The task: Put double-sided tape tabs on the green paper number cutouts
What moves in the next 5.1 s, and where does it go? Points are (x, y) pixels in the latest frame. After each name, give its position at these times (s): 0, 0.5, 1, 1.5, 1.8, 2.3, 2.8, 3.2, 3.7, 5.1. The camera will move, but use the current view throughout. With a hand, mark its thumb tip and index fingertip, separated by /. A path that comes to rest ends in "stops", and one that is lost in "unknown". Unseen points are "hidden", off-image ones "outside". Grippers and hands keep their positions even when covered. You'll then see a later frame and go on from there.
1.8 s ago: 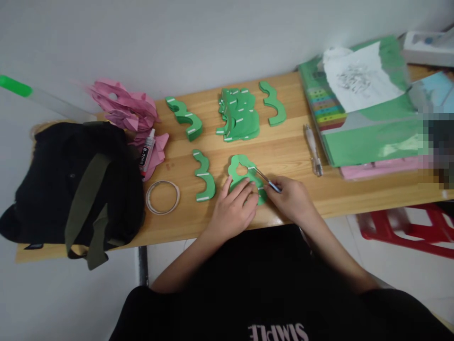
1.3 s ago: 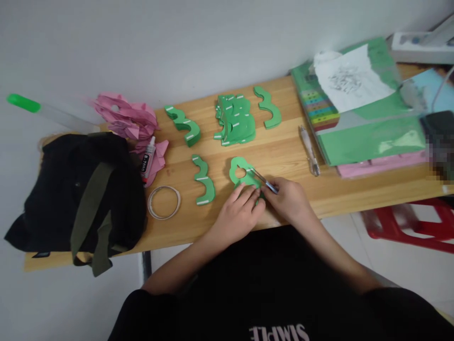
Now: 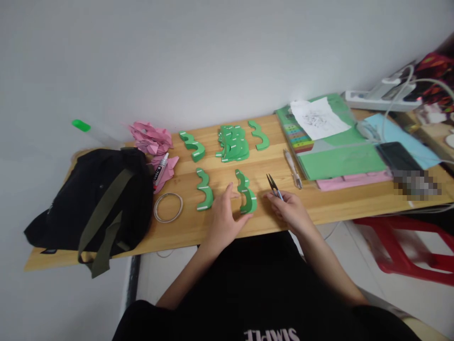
blue-handled thread snips: (275, 189) (274, 189) (273, 188) (266, 184) (265, 186) (243, 184) (246, 169) (290, 117) (263, 114) (267, 134)
green paper number cutout: (246, 192) (246, 191) (251, 188) (244, 186) (237, 188) stops
thin white tape strip: hidden hidden (229, 187) (221, 190) (215, 192) (204, 196) (230, 184) hidden hidden hidden
left hand: (248, 213)/(233, 183) (244, 214)/(235, 186) (245, 215)/(229, 186) (243, 208)/(233, 178) (235, 209)/(230, 180) (192, 216)/(205, 200) (231, 208)/(234, 183) (244, 151)/(246, 142) (253, 140)/(255, 127) (256, 156)/(257, 147)
right hand: (265, 193)/(266, 200) (263, 193)/(267, 201) (265, 188)/(265, 200) (255, 189)/(257, 198) (255, 190)/(257, 197) (230, 194)/(235, 200) (228, 179)/(236, 185) (271, 123)/(279, 133) (258, 121)/(260, 125) (263, 141)/(263, 145)

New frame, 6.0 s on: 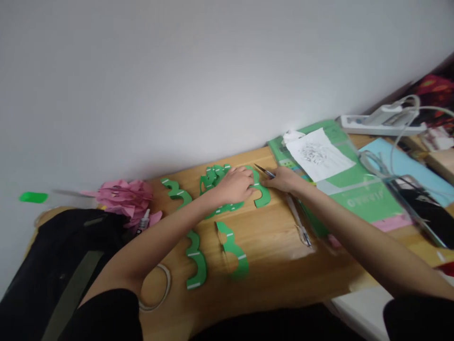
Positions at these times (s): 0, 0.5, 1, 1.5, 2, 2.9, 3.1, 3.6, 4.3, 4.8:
blue-handled thread snips: (267, 171) (283, 207) outside outside (255, 336) (232, 276) (236, 252) (239, 252) (247, 280) (247, 287)
roll of double-sided tape: (152, 287) (153, 287) (207, 333) outside outside (216, 317) (219, 334) (175, 318) (140, 306) (140, 306)
small white piece of tape: hidden hidden hidden hidden hidden (213, 273) (210, 262) (217, 277) (226, 294) (226, 294)
left hand: (254, 189)/(251, 190) (148, 295)/(151, 299) outside outside outside (229, 336)/(217, 272) outside/(213, 262) unknown
right hand: (262, 183)/(269, 185) (268, 212)/(279, 222) outside/(203, 337) outside/(226, 338) outside/(230, 303) (225, 286)/(274, 286) (226, 264)/(261, 265) (235, 258)/(254, 262) (225, 304)/(237, 301) (226, 301)/(234, 301)

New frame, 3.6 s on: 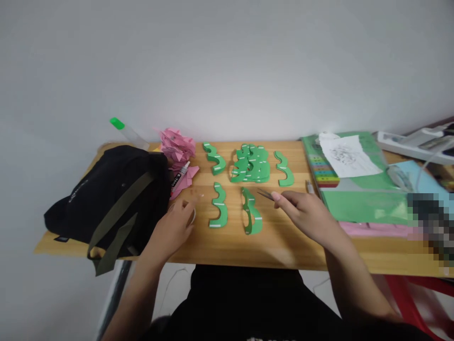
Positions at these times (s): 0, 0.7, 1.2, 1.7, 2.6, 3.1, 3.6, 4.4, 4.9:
blue-handled thread snips: (271, 196) (280, 208) (279, 212) (280, 213) (270, 214) (268, 209) (267, 208) (265, 205) (274, 214)
roll of double-sided tape: (218, 219) (181, 215) stops
small white piece of tape: (260, 196) (259, 215) (260, 213) (262, 211) (256, 193) (258, 197) (259, 196) (257, 197) (246, 180)
right hand: (272, 193)/(278, 211) (260, 218)/(264, 225) (261, 216)/(264, 222) (266, 215)/(267, 223) (276, 210)/(265, 228) (272, 206)/(265, 225) (272, 204)/(266, 224) (267, 203)/(273, 227) (271, 215)/(274, 225)

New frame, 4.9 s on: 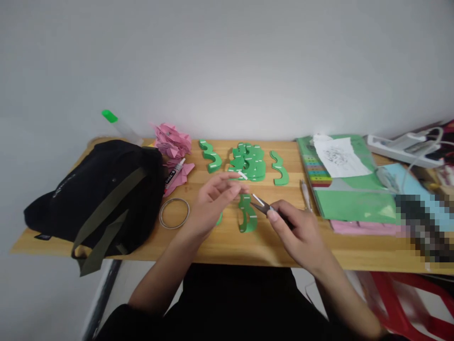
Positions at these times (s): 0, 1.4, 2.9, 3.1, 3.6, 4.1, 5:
blue-handled thread snips: (270, 210) (299, 180) (288, 178) (288, 178) (300, 175) (314, 174) (298, 179)
small white piece of tape: (243, 175) (280, 189) hidden hidden hidden hidden hidden
left hand: (243, 190)/(242, 182) (278, 191)/(273, 165) (274, 208)/(269, 196) (274, 210)/(269, 195) (283, 182)/(281, 183) (289, 183)/(297, 177) (277, 182)/(276, 179)
right hand: (266, 212)/(269, 222) (286, 186)/(285, 193) (284, 182)/(281, 188) (283, 183)/(282, 188) (292, 177)/(289, 179) (301, 175)/(302, 184) unknown

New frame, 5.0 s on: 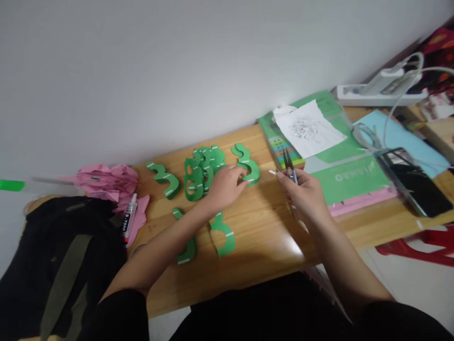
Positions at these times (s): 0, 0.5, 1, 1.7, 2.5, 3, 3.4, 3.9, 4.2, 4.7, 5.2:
blue-handled thread snips: (264, 178) (260, 180) (256, 179) (260, 172) (244, 230) (239, 228) (243, 228) (255, 216) (254, 221) stops
green paper number cutout: (223, 233) (223, 233) (223, 233) (223, 233) (223, 233) (223, 233) (219, 231) (204, 233) (207, 240) (214, 237) (222, 232)
left hand: (247, 183)/(245, 180) (241, 195)/(245, 189) (243, 203)/(248, 192) (252, 213)/(251, 193) (196, 283)/(200, 278) (223, 261)/(221, 254) (220, 258)/(221, 251) (203, 264)/(201, 254) (203, 271)/(198, 261) (216, 264)/(217, 247) (176, 265)/(177, 255)

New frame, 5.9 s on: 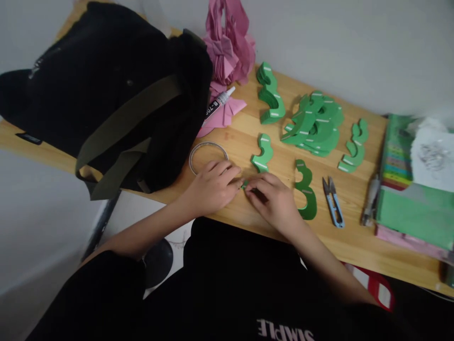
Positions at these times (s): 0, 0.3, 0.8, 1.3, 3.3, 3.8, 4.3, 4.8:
left hand: (240, 186)/(239, 185) (240, 185)/(239, 185) (240, 186)/(238, 184) (238, 186)/(239, 184) (248, 192)/(247, 191) (258, 189)/(256, 168) (258, 196)/(255, 167) (260, 195)/(255, 168)

